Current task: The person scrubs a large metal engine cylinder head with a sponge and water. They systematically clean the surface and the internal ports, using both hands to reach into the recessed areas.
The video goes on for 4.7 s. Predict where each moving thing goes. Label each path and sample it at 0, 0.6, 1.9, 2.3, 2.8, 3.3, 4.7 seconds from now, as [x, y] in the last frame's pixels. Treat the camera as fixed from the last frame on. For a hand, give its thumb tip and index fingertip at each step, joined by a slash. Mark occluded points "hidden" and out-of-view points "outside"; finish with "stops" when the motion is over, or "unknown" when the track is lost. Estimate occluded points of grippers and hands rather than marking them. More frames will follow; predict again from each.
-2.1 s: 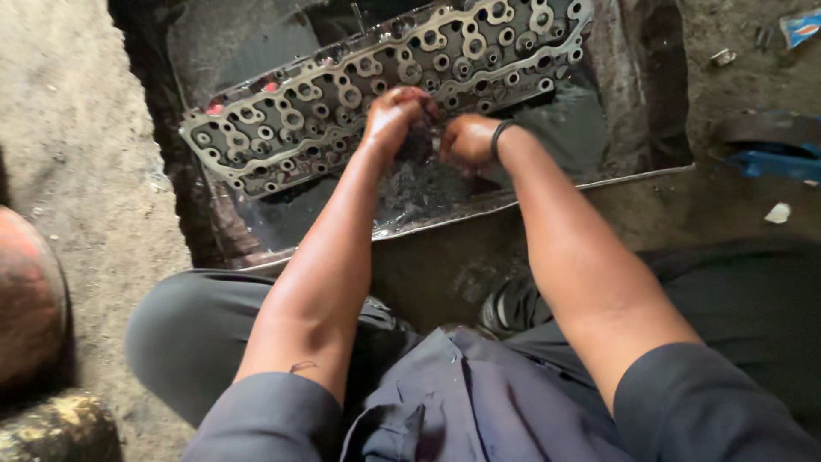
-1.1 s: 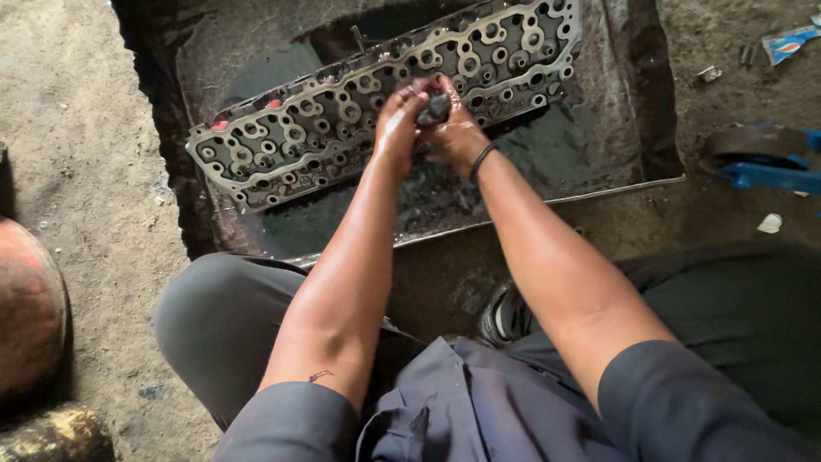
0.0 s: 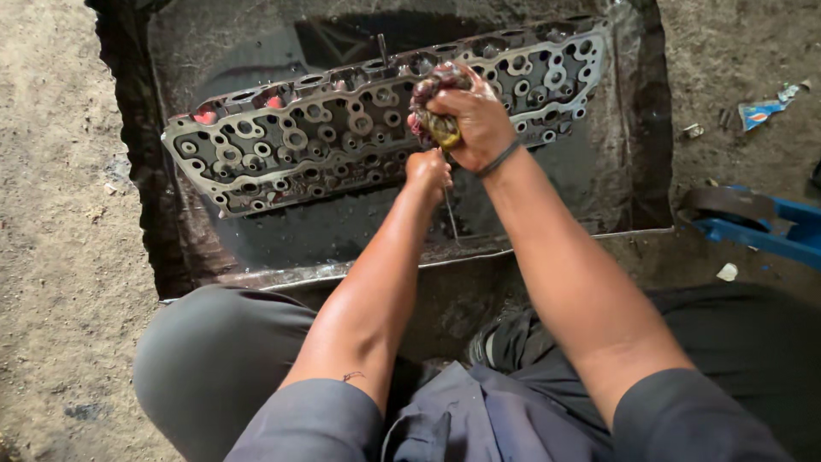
dark red wet cleaning rag: [434, 103] [428, 99] [420, 103] [442, 109] [487, 182] [466, 208] [458, 139]
metal shaft with gear: [441, 136] [435, 143] [425, 151] [438, 153] [444, 158] [445, 156] [445, 165]
left hand: [438, 147]/[443, 161] [445, 147]/[446, 142] [443, 134]/[445, 143] [441, 159]/[436, 173] [458, 166]/[445, 177] [456, 152]/[454, 178] [441, 154]/[452, 158]
right hand: [434, 102]/[438, 74] [421, 126]/[425, 122] [414, 105]/[418, 103] [447, 125]/[444, 124] [479, 200]/[484, 188] [465, 215]/[463, 200] [444, 153]/[454, 134]

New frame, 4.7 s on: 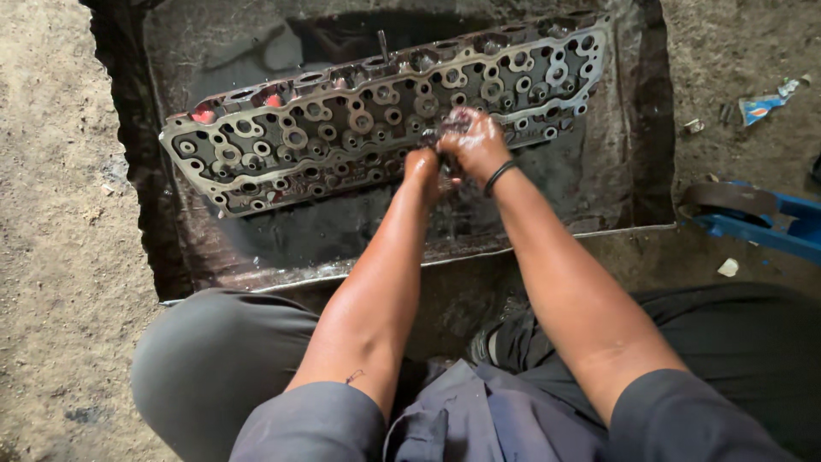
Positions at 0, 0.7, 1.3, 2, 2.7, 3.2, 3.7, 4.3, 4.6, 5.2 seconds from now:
dark red wet cleaning rag: [453, 131] [437, 96] [406, 90] [469, 146] hidden hidden hidden [452, 188] [469, 159] [412, 141]
metal shaft with gear: [441, 159] [430, 148] [411, 146] [427, 159] hidden hidden [422, 184] [429, 180] [434, 164] hidden
left hand: [437, 149]/[448, 152] [446, 159]/[447, 167] [431, 151]/[436, 160] [430, 155]/[435, 178] [396, 164]/[396, 170] [330, 180]/[339, 186] [422, 155]/[418, 175] [425, 152]/[417, 162] [435, 151]/[443, 158] [436, 135]/[445, 135]
right hand: [439, 145]/[449, 126] [425, 106]/[412, 94] [391, 94]/[404, 80] [460, 135]/[470, 135] [453, 211]/[458, 207] [407, 212]/[407, 206] [448, 216]/[447, 209] [465, 192]/[452, 176] [487, 146]/[450, 152] [400, 143]/[398, 126]

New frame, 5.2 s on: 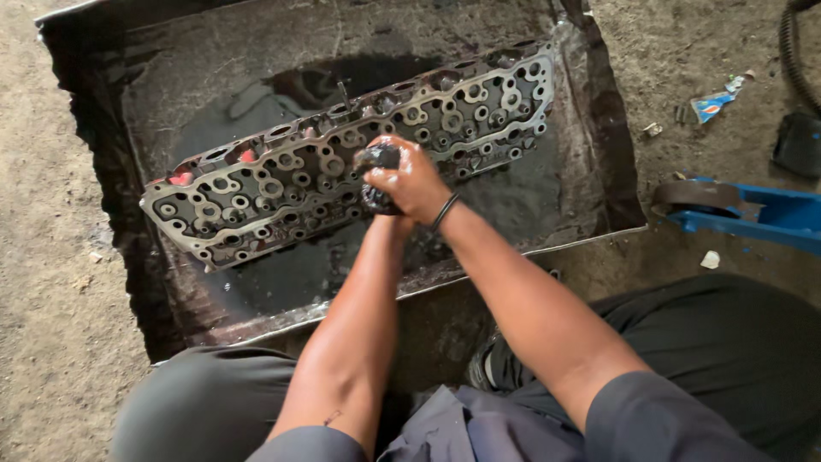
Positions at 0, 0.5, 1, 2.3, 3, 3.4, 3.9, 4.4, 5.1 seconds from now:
metal shaft with gear: hidden hidden hidden [466, 181] [451, 189] [449, 172] [434, 175] [444, 165] [463, 133]
left hand: [411, 165]/[420, 164] [417, 159]/[426, 160] [413, 152]/[422, 157] [470, 197]/[474, 212] [439, 197]/[436, 205] [450, 245]/[454, 226] [421, 180]/[419, 179] [465, 183]/[449, 163] [475, 140]/[471, 113]
right hand: [369, 178]/[365, 163] [356, 165]/[364, 157] [371, 154]/[378, 152] [447, 224]/[448, 216] [460, 209]/[458, 206] [441, 183]/[448, 191] [442, 178]/[444, 176] [429, 183]/[428, 174] [446, 192]/[444, 191]

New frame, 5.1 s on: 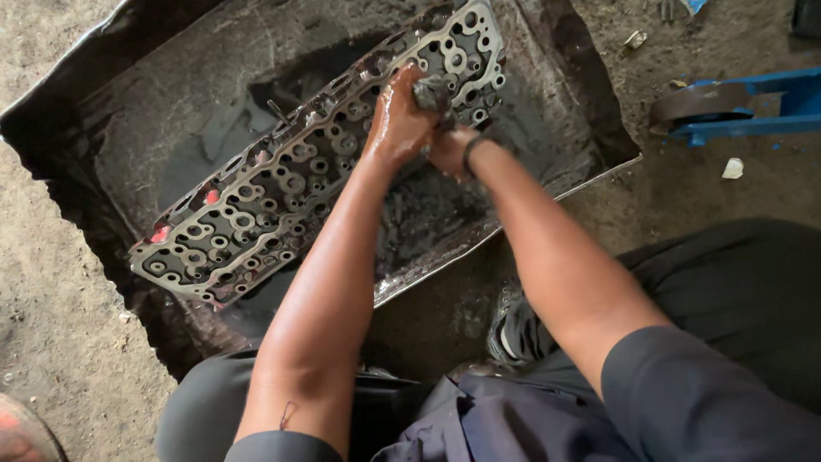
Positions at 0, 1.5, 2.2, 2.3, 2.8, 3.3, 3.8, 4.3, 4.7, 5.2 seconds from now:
metal shaft with gear: [434, 100] [417, 97] [420, 97] [417, 97] [410, 96] [408, 99] [404, 103] [404, 124] [437, 145] [439, 150]
left hand: [435, 109]/[424, 80] [438, 91]/[416, 84] [439, 93]/[417, 76] [429, 96]/[411, 76] [419, 97]/[414, 81] [421, 93]/[418, 81] [414, 104]/[413, 94] [421, 123]/[402, 113] [442, 223]/[417, 199] [428, 222]/[415, 201]
right hand: [442, 164]/[441, 163] [419, 168]/[416, 161] [407, 157]/[400, 152] [420, 166]/[418, 163] [425, 165]/[427, 166] [429, 159]/[436, 164] [420, 151]/[413, 143] [420, 158]/[411, 137] [445, 160]/[437, 143] [439, 169]/[435, 147]

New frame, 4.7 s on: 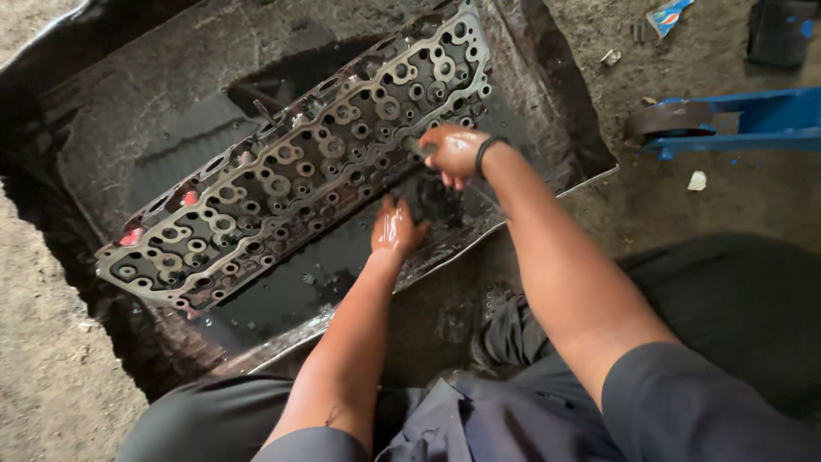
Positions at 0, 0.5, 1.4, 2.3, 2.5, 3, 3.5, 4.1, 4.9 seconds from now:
metal shaft with gear: [422, 148] [425, 152] [410, 158] [455, 66] [455, 61] [453, 76] [453, 74] [448, 67] [446, 71]
left hand: [428, 225]/[402, 202] [414, 225]/[400, 204] [388, 181]/[388, 188] [474, 86]/[444, 46] [468, 78]/[449, 52] [461, 81]/[473, 54] [469, 81]/[468, 45] [467, 73]/[460, 45] [458, 74]/[459, 47]
right hand: [430, 162]/[421, 146] [424, 171]/[420, 150] [433, 172]/[453, 175] [478, 142]/[471, 125] [463, 160]/[461, 145] [431, 146]/[432, 150] [420, 143]/[416, 135] [402, 138]/[396, 125] [408, 145]/[400, 135]

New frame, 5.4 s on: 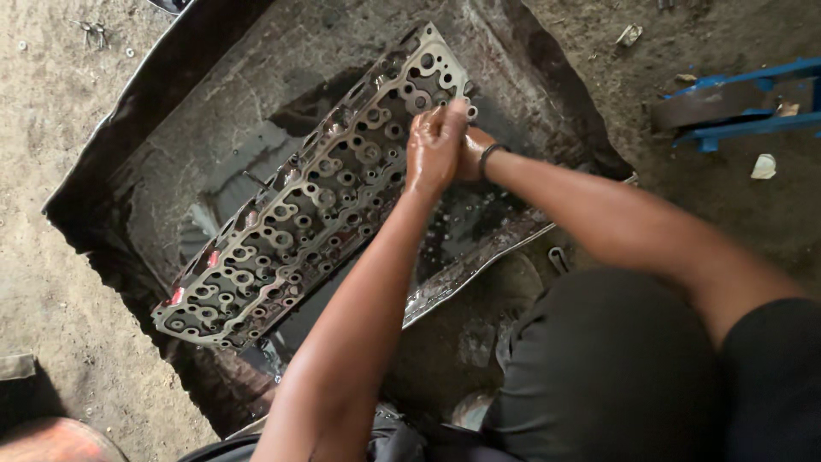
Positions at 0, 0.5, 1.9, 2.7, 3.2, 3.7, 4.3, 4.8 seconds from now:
metal shaft with gear: [453, 122] [445, 139] [456, 92] [459, 38] [462, 36] [435, 47] [413, 124] [392, 222]
left hand: [463, 109]/[458, 115] [469, 144]/[450, 134] [478, 73]/[457, 87] [481, 26]/[466, 28] [483, 24]/[473, 18] [459, 30]/[448, 66] [432, 113]/[419, 121] [406, 215]/[399, 224]
right hand: [438, 166]/[430, 146] [445, 172]/[439, 155] [429, 164]/[424, 147] [430, 167]/[431, 162] [445, 158]/[446, 157] [454, 153]/[449, 151] [476, 143]/[467, 143] [584, 164]/[570, 152]

